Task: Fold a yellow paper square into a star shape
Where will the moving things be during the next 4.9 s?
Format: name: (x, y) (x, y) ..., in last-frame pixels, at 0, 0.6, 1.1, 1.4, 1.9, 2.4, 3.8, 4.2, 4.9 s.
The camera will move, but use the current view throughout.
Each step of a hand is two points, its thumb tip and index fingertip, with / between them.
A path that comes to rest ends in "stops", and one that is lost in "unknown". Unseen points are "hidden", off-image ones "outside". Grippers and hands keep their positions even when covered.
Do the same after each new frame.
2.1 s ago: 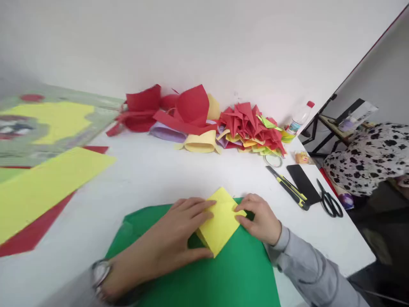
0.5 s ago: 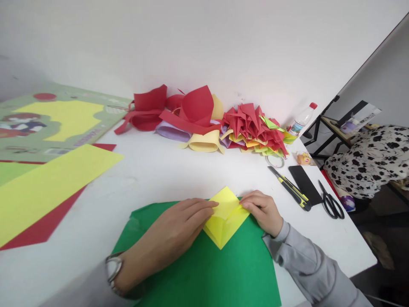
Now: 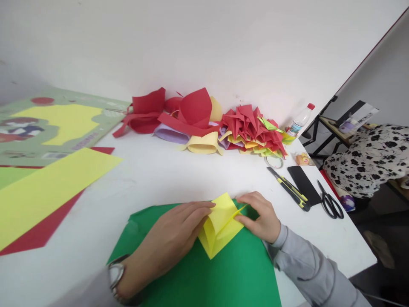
folded yellow paper square: (221, 225) (222, 223) (223, 221) (222, 223) (218, 226) (216, 221) (216, 213) (213, 214) (218, 211)
left hand: (202, 217)/(211, 213) (202, 218)/(212, 214) (204, 221)/(217, 215) (204, 218)/(215, 212) (202, 203)/(200, 213) (205, 199)/(202, 210) (203, 210)/(212, 205) (202, 220)/(203, 202) (207, 215)/(217, 188)
right hand: (236, 216)/(235, 203) (232, 229)/(229, 203) (238, 238)/(221, 235) (232, 232)/(225, 227) (227, 249)/(226, 235) (224, 230)/(233, 235) (217, 224)/(214, 200) (212, 227)/(212, 208) (216, 227)/(214, 199)

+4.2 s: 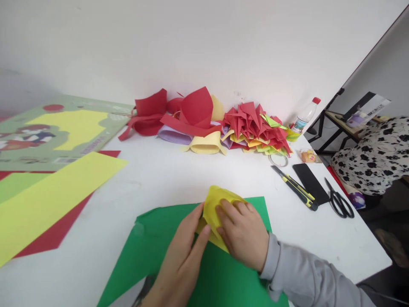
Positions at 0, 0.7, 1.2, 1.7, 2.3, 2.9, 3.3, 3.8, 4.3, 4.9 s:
folded yellow paper square: (217, 215) (222, 212) (223, 212) (224, 212) (219, 214) (222, 211) (223, 213) (225, 218) stops
left hand: (206, 221)/(207, 203) (211, 216)/(221, 188) (213, 216)/(223, 197) (214, 218)/(221, 194) (200, 219)/(205, 209) (203, 236)/(210, 211) (209, 237)/(220, 209) (216, 237)/(222, 216) (217, 237)/(224, 220) (210, 242)/(228, 217)
right hand: (217, 228)/(216, 208) (221, 228)/(218, 199) (218, 228)/(218, 200) (217, 228)/(218, 199) (217, 228)/(218, 204) (220, 228)/(213, 212) (221, 228)/(217, 218) (229, 222)/(226, 226) (225, 217)/(221, 215) (222, 193)/(222, 207)

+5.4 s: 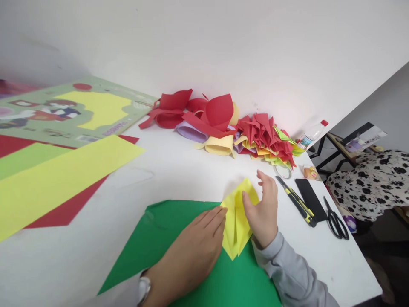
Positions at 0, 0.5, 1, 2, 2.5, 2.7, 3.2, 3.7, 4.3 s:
left hand: (213, 239)/(229, 224) (224, 206)/(225, 196) (226, 213)/(235, 188) (223, 210)/(237, 181) (223, 212)/(244, 183) (224, 213)/(244, 183) (223, 213)/(245, 183) (223, 212)/(244, 184) (225, 213)/(245, 191)
right hand: (247, 192)/(255, 173) (232, 196)/(237, 192) (235, 186)/(237, 194) (243, 180)/(238, 182) (244, 178)/(238, 181) (242, 178)/(238, 183) (244, 176)/(238, 184) (248, 173)/(240, 181) (245, 174)/(241, 181)

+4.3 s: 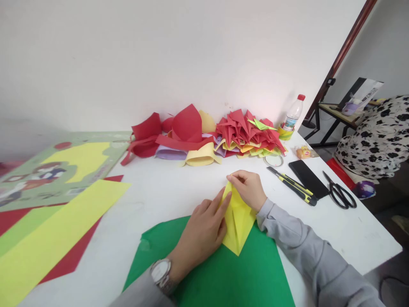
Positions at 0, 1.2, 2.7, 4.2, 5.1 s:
left hand: (220, 218)/(232, 192) (225, 218)/(233, 199) (235, 217)/(244, 204) (236, 214)/(242, 197) (234, 211)/(238, 200)
right hand: (228, 176)/(226, 184) (238, 181)/(239, 171) (238, 235)/(245, 200) (238, 193)/(241, 176) (235, 198)/(239, 178)

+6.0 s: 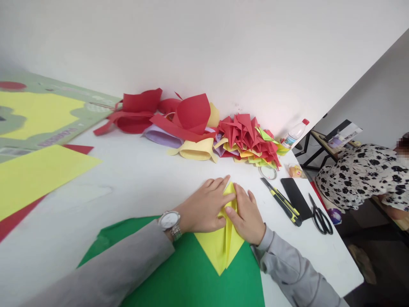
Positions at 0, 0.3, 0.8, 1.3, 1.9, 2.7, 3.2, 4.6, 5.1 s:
left hand: (221, 216)/(228, 204) (221, 216)/(231, 205) (222, 214)/(229, 206) (223, 215)/(230, 202) (225, 213)/(232, 197) (220, 214)/(226, 201) (231, 228)/(233, 200) (234, 227)/(234, 199) (237, 222)/(231, 197)
right hand: (225, 206)/(233, 184) (224, 207)/(231, 185) (222, 207)/(231, 185) (221, 210)/(230, 186) (217, 215)/(228, 186) (218, 253)/(230, 207) (215, 256)/(228, 206) (235, 225)/(229, 212) (236, 224)/(229, 211)

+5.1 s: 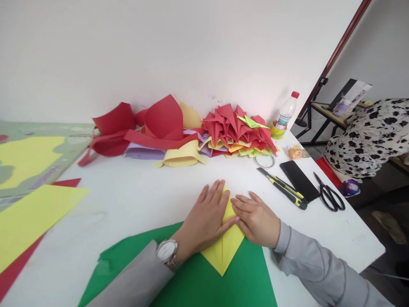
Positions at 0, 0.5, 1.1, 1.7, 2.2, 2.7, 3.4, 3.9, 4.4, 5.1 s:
right hand: (236, 220)/(228, 209) (235, 219)/(228, 210) (228, 205)/(224, 193) (225, 192)/(223, 183) (224, 189)/(221, 180) (223, 192)/(223, 180) (221, 191)/(221, 183) (221, 194)/(221, 185) (220, 193)/(224, 180) (223, 189)/(221, 184)

